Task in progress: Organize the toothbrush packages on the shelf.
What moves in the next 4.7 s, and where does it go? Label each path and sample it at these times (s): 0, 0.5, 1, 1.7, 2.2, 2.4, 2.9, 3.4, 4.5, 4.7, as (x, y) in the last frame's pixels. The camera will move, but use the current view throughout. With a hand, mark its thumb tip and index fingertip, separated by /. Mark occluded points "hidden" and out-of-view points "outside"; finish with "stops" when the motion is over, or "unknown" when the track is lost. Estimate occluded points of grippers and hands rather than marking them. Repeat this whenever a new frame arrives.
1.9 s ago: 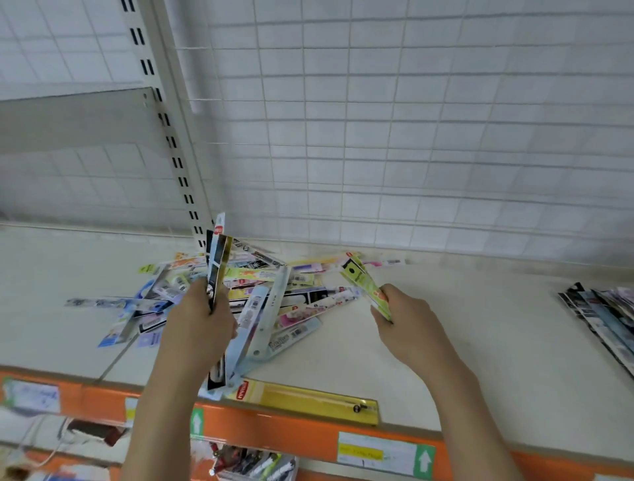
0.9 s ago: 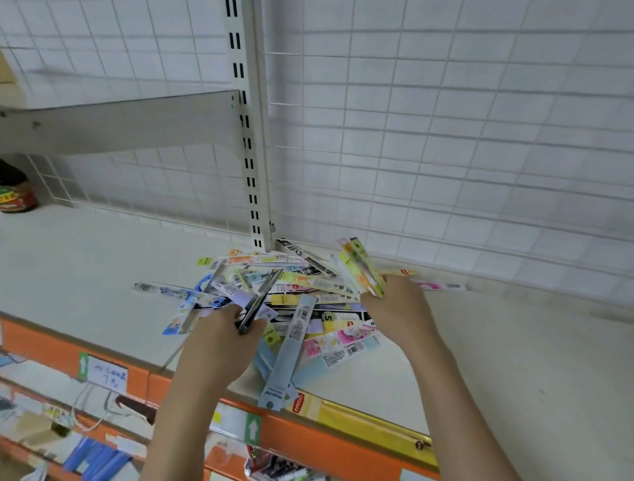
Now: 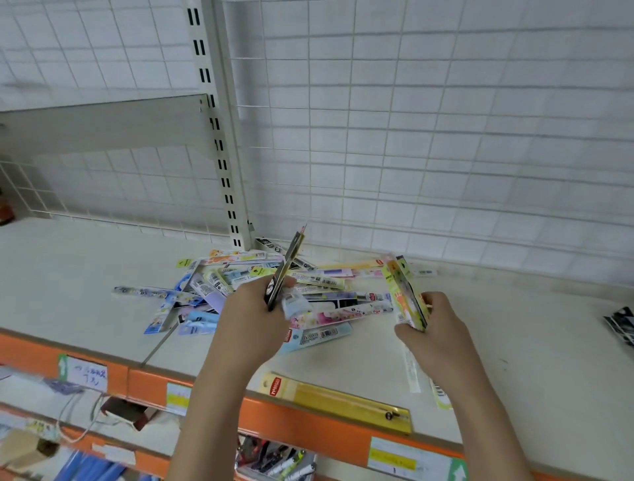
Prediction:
bunch of black and blue toothbrush packages: (283, 271) (232, 277) (181, 293) (189, 269) (224, 279) (225, 268) (203, 218) (187, 252) (249, 273) (241, 251)
bunch of green and yellow toothbrush packages: (406, 297) (357, 320) (313, 364) (350, 302) (333, 284) (323, 275) (310, 250) (286, 236) (318, 239) (321, 243)
wide yellow toothbrush package: (335, 402) (335, 402) (330, 396) (398, 371) hidden hidden hidden hidden hidden hidden
left hand: (277, 293)/(296, 279) (241, 290)/(254, 299) (204, 309)/(183, 304) (193, 286)/(188, 311) (201, 301)/(205, 297) (209, 280)/(209, 281) (204, 224)/(197, 241) (190, 262)/(171, 275) (239, 284)/(235, 276) (232, 256)/(227, 251)
right hand: (400, 324)/(410, 304) (351, 337)/(357, 346) (311, 396)/(309, 344) (342, 327)/(357, 316) (332, 303)/(343, 296) (319, 292)/(327, 286) (309, 264)/(317, 258) (291, 245)/(300, 242) (314, 255)/(327, 259) (322, 260)/(330, 262)

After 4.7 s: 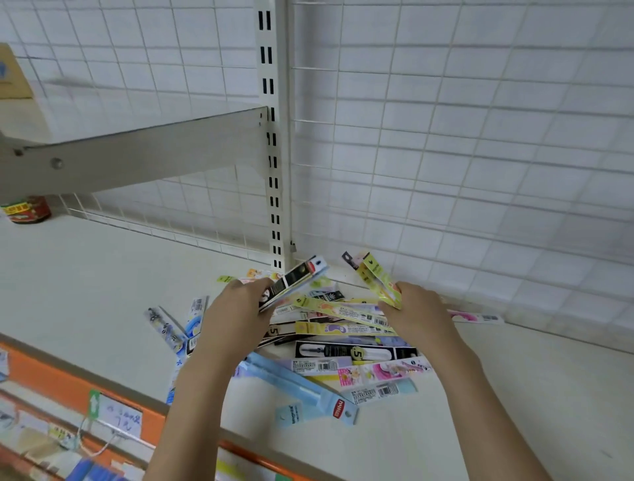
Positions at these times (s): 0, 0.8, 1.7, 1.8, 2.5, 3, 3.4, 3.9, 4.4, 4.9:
bunch of black and blue toothbrush packages: (290, 284) (244, 288) (204, 318) (196, 318) (193, 321) (188, 311) (180, 299) (208, 335) (198, 334) (188, 310)
bunch of green and yellow toothbrush packages: (377, 280) (337, 294) (333, 296) (330, 293) (313, 283) (308, 294) (311, 306) (319, 329) (317, 333) (286, 354)
blue toothbrush package with red logo: (299, 388) (299, 388) (299, 388) (299, 388) (299, 388) (299, 388) (299, 388) (299, 388) (299, 388) (277, 370)
left hand: (281, 290)/(274, 282) (241, 304)/(228, 300) (195, 331)/(191, 336) (185, 333)/(178, 343) (153, 354)/(178, 309) (172, 325)/(163, 316) (174, 318)/(156, 316) (161, 358)/(191, 339) (178, 346)/(177, 343) (176, 323)/(181, 303)
right hand: (379, 299)/(386, 302) (354, 307)/(358, 300) (354, 320)/(354, 317) (344, 313)/(351, 314) (317, 300)/(326, 290) (299, 312)/(321, 304) (312, 325)/(319, 325) (314, 345)/(321, 332) (312, 353)/(322, 338) (286, 380)/(307, 395)

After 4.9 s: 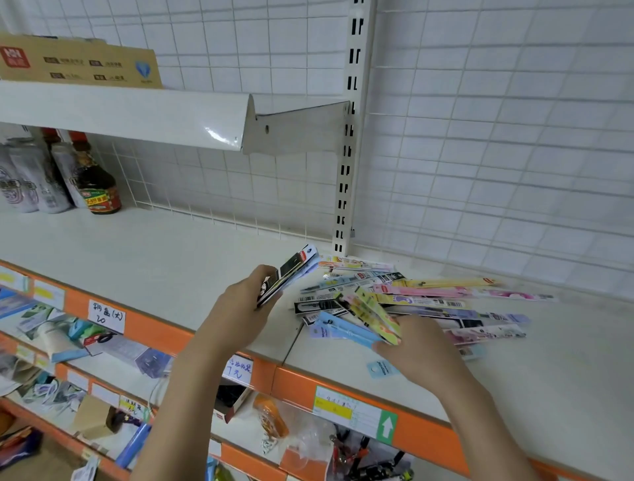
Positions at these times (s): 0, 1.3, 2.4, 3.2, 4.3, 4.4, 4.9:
bunch of black and blue toothbrush packages: (286, 277) (375, 281) (360, 316) (361, 268) (545, 341) (542, 338) (534, 332)
bunch of green and yellow toothbrush packages: (373, 316) (532, 307) (491, 319) (539, 298) outside outside outside
blue toothbrush package with red logo: (359, 334) (540, 384) hidden hidden hidden hidden hidden
left hand: (279, 286)/(279, 270) (379, 292)/(374, 293) (382, 332)/(369, 329) (389, 285)/(380, 277) outside outside outside
right hand: (373, 340)/(399, 348) (527, 335)/(538, 295) (492, 330)/(479, 315) (525, 312)/(536, 303) outside outside outside

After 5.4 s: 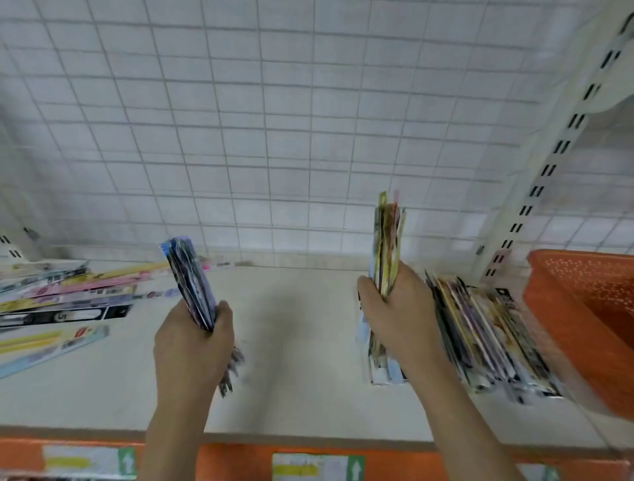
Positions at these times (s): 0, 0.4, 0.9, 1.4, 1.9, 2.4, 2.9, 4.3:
bunch of black and blue toothbrush packages: (195, 293) (341, 281) (372, 293) (404, 328) (381, 320) stops
bunch of green and yellow toothbrush packages: (384, 268) (527, 308) (519, 323) (540, 331) (548, 330) hidden hidden hidden
bunch of pink and purple toothbrush packages: hidden hidden hidden hidden hidden hidden (161, 269) (144, 275)
left hand: (221, 300)/(215, 326) (378, 287)/(377, 314) (411, 296)/(408, 315) (450, 300)/(401, 281) (372, 297)/(365, 308) (132, 333)/(134, 351) (14, 361)/(8, 380) outside
right hand: (363, 277)/(381, 296) (494, 302)/(507, 312) (486, 285)/(492, 287) (509, 302)/(503, 305) (458, 276)/(449, 278) (268, 324)/(264, 327) (179, 339)/(178, 345) (168, 279)/(177, 278)

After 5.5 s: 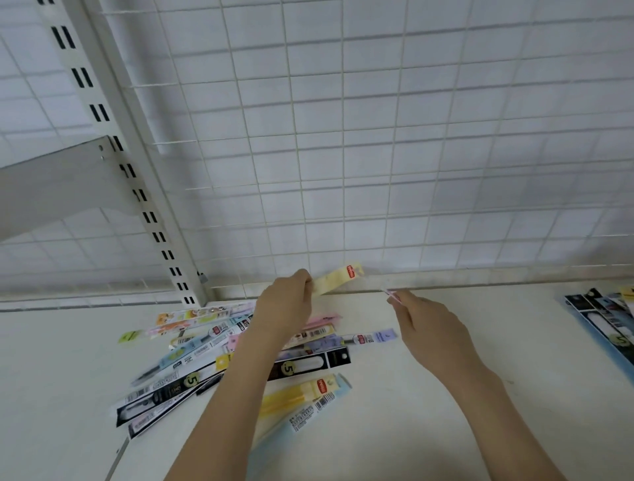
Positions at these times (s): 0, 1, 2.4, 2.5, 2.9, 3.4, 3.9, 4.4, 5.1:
bunch of yellow and black toothbrush packages: (330, 282) (231, 329) (197, 296) (187, 305) (144, 331) (131, 345) (108, 339) (172, 338) (182, 337)
bunch of pink and purple toothbrush packages: (392, 297) (359, 324) (314, 301) (300, 302) (277, 314) (273, 325) (260, 316) (260, 320) (317, 321)
left hand: (306, 278)/(306, 285) (224, 338)/(221, 356) (215, 315)/(207, 328) (204, 335)/(190, 320) (151, 339)/(157, 349) (122, 358)/(136, 378) (94, 353)/(112, 378) (178, 366)/(141, 383) (158, 359)/(144, 385)
right hand: (397, 296)/(386, 287) (368, 325)/(366, 332) (326, 312)/(327, 311) (319, 312)/(320, 316) (301, 317)/(293, 318) (286, 321)/(293, 331) (294, 319)/(285, 308) (258, 331)/(289, 325) (322, 329)/(340, 346)

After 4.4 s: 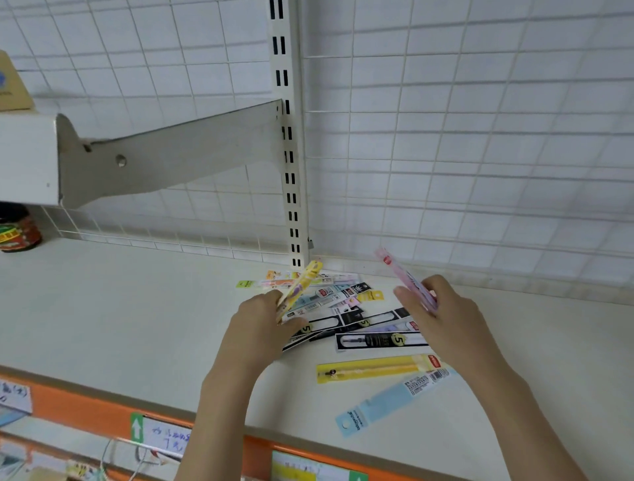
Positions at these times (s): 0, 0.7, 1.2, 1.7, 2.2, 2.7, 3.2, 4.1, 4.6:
bunch of yellow and black toothbrush packages: (298, 289) (307, 290) (272, 284) (291, 298) (310, 304) (283, 274) (332, 297) (298, 292) (308, 294)
bunch of pink and purple toothbrush packages: (408, 281) (452, 294) (387, 325) (440, 297) (440, 306) (441, 307) (446, 316) (435, 311) (447, 313)
black toothbrush package marked 5: (388, 340) (388, 340) (377, 340) (443, 325) (456, 338) hidden hidden hidden hidden
yellow toothbrush package with red logo: (378, 368) (378, 368) (378, 368) (378, 368) (378, 368) (378, 368) (378, 368) (397, 333) (436, 374)
left hand: (307, 313)/(282, 319) (292, 303)/(284, 321) (271, 291)/(258, 317) (283, 315)/(272, 330) (299, 319)/(287, 328) (274, 286)/(267, 295) (324, 309)/(307, 315) (288, 301)/(279, 315) (305, 304)/(291, 327)
right hand: (402, 291)/(415, 296) (448, 306)/(464, 327) (399, 338)/(414, 352) (426, 304)/(454, 326) (430, 328)/(447, 327) (450, 325)/(445, 332) (453, 329)/(468, 353) (429, 325)/(437, 336) (425, 339)/(443, 337)

